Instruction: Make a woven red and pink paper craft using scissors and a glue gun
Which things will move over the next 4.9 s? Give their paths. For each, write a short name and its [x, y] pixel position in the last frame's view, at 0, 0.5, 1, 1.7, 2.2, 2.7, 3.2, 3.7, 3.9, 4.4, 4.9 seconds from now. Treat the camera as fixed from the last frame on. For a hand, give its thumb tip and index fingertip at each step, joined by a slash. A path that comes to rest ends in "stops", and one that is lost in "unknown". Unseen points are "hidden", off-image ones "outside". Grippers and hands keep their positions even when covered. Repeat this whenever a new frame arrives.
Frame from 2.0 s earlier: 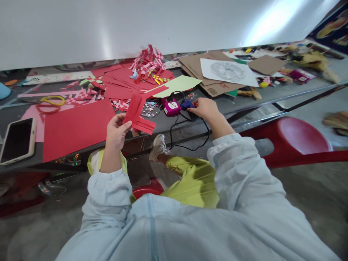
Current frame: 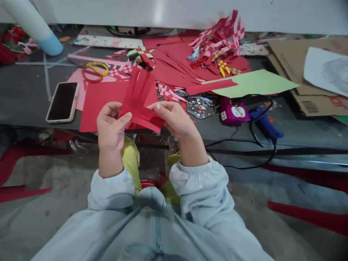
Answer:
red woven paper strips: [137, 107] [144, 109] [143, 108] [147, 110] [137, 107] [142, 107] [141, 106] [140, 107] [143, 106] [144, 108] [137, 104]
left hand: [136, 116]/[121, 107] [146, 117]/[135, 117] [143, 113]/[130, 118] [144, 112]/[131, 117] [135, 108]/[121, 112] [139, 109]/[126, 112] [139, 108]/[128, 112] [139, 109]/[131, 112] [141, 111]/[135, 113] [139, 110]/[134, 112] [136, 104]/[125, 108]
right hand: [151, 106]/[148, 115] [142, 121]/[150, 122] [147, 129]/[155, 128] [147, 125]/[159, 128] [153, 123]/[155, 115] [153, 112]/[156, 114] [159, 110]/[158, 114] [149, 116]/[146, 115] [147, 118]/[145, 119] [163, 98]/[162, 105] [144, 120]/[146, 116]

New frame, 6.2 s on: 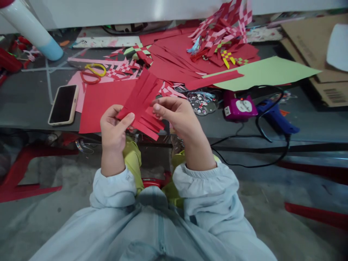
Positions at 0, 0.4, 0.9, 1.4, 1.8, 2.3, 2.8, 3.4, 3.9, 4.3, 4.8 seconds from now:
red woven paper strips: [140, 109] [143, 111] [142, 111] [149, 112] stops
left hand: [138, 113]/[127, 115] [141, 116]/[129, 115] [139, 115]/[128, 114] [145, 120]/[137, 116] stops
right hand: [150, 107]/[153, 109] [153, 106]/[157, 112] [159, 99]/[159, 105] [158, 97]/[162, 106] [175, 78]/[165, 97] [160, 94]/[164, 105] [167, 89]/[168, 95] [151, 111]/[155, 114] [148, 113]/[152, 114] [153, 102]/[157, 110] [178, 84]/[173, 91]

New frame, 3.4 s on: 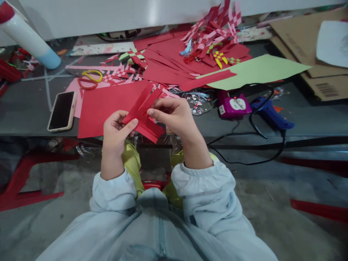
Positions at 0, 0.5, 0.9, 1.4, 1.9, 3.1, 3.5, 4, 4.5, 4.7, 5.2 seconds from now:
left hand: [141, 120]/[131, 119] [140, 120]/[132, 118] [141, 121]/[133, 119] [140, 121]/[131, 119] [140, 120]/[130, 118] [144, 120]/[137, 117] [142, 118]/[136, 119] [144, 121]/[139, 122] [143, 120]/[138, 122] [144, 120]/[137, 121] [137, 117]/[131, 118]
right hand: [144, 115]/[149, 117] [142, 116]/[147, 117] [147, 106]/[152, 113] [170, 87]/[166, 93] [146, 104]/[153, 108] [154, 94]/[159, 108] [144, 111]/[151, 116] [153, 96]/[162, 109] [144, 109]/[152, 116] [156, 97]/[159, 107] [163, 95]/[163, 100]

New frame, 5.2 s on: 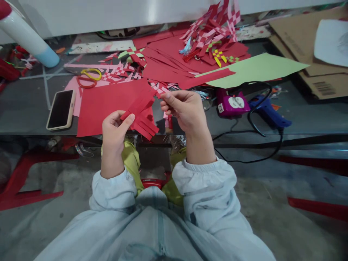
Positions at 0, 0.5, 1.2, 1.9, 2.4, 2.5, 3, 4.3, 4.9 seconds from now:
red woven paper strips: [141, 114] [144, 116] [142, 113] [132, 108] [136, 110] [137, 110] [131, 108] [140, 118] [144, 117]
left hand: [136, 115]/[131, 117] [142, 119]/[137, 119] [137, 115]/[131, 117] [128, 109]/[120, 111] [133, 112]/[129, 114] [134, 113]/[129, 114] [126, 109]/[119, 112] [119, 116]/[127, 111] [137, 119]/[135, 119]
right hand: [162, 93]/[162, 99] [142, 110]/[150, 113] [179, 83]/[180, 90] [146, 140]/[144, 139] [133, 110]/[145, 114] [132, 110]/[146, 116] [143, 106]/[147, 111] [133, 119]/[142, 120] [133, 120]/[141, 116]

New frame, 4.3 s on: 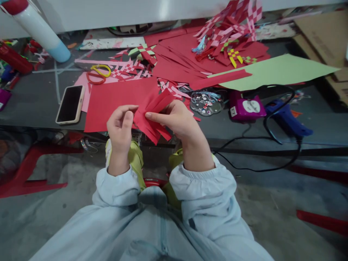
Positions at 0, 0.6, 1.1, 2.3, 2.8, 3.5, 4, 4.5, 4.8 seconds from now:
left hand: [128, 113]/[136, 108] [145, 118]/[143, 117] [147, 117]/[144, 119] [146, 116]/[143, 118] [146, 116]/[145, 118] [144, 115]/[143, 117] [143, 114]/[144, 114] [146, 116]/[149, 117] [146, 114]/[146, 115]
right hand: [143, 117]/[151, 118] [142, 118]/[150, 114] [142, 114]/[154, 114] [152, 97]/[158, 110] [143, 111]/[153, 114] [160, 95]/[163, 98] [145, 114]/[142, 109] [148, 111]/[148, 114] [151, 105]/[153, 108]

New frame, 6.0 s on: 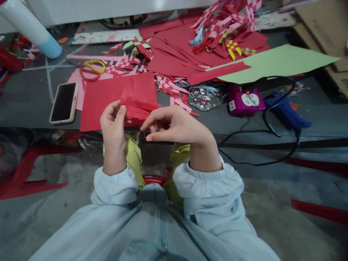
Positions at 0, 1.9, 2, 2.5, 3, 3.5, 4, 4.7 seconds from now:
red woven paper strips: [134, 107] [152, 114] [153, 114] [152, 106] [152, 105] [150, 105] [144, 107] [146, 107]
left hand: [126, 104]/[124, 102] [144, 112]/[141, 117] [145, 111]/[141, 116] [146, 111]/[141, 121] [151, 117]/[144, 124] [151, 115]/[142, 123] [153, 115]/[147, 115] [153, 115]/[148, 117]
right hand: [144, 142]/[148, 137] [143, 108]/[158, 116] [145, 105]/[160, 113] [152, 91]/[160, 105] [154, 89]/[160, 105] [150, 93]/[156, 106] [141, 103]/[150, 108] [144, 97]/[152, 106]

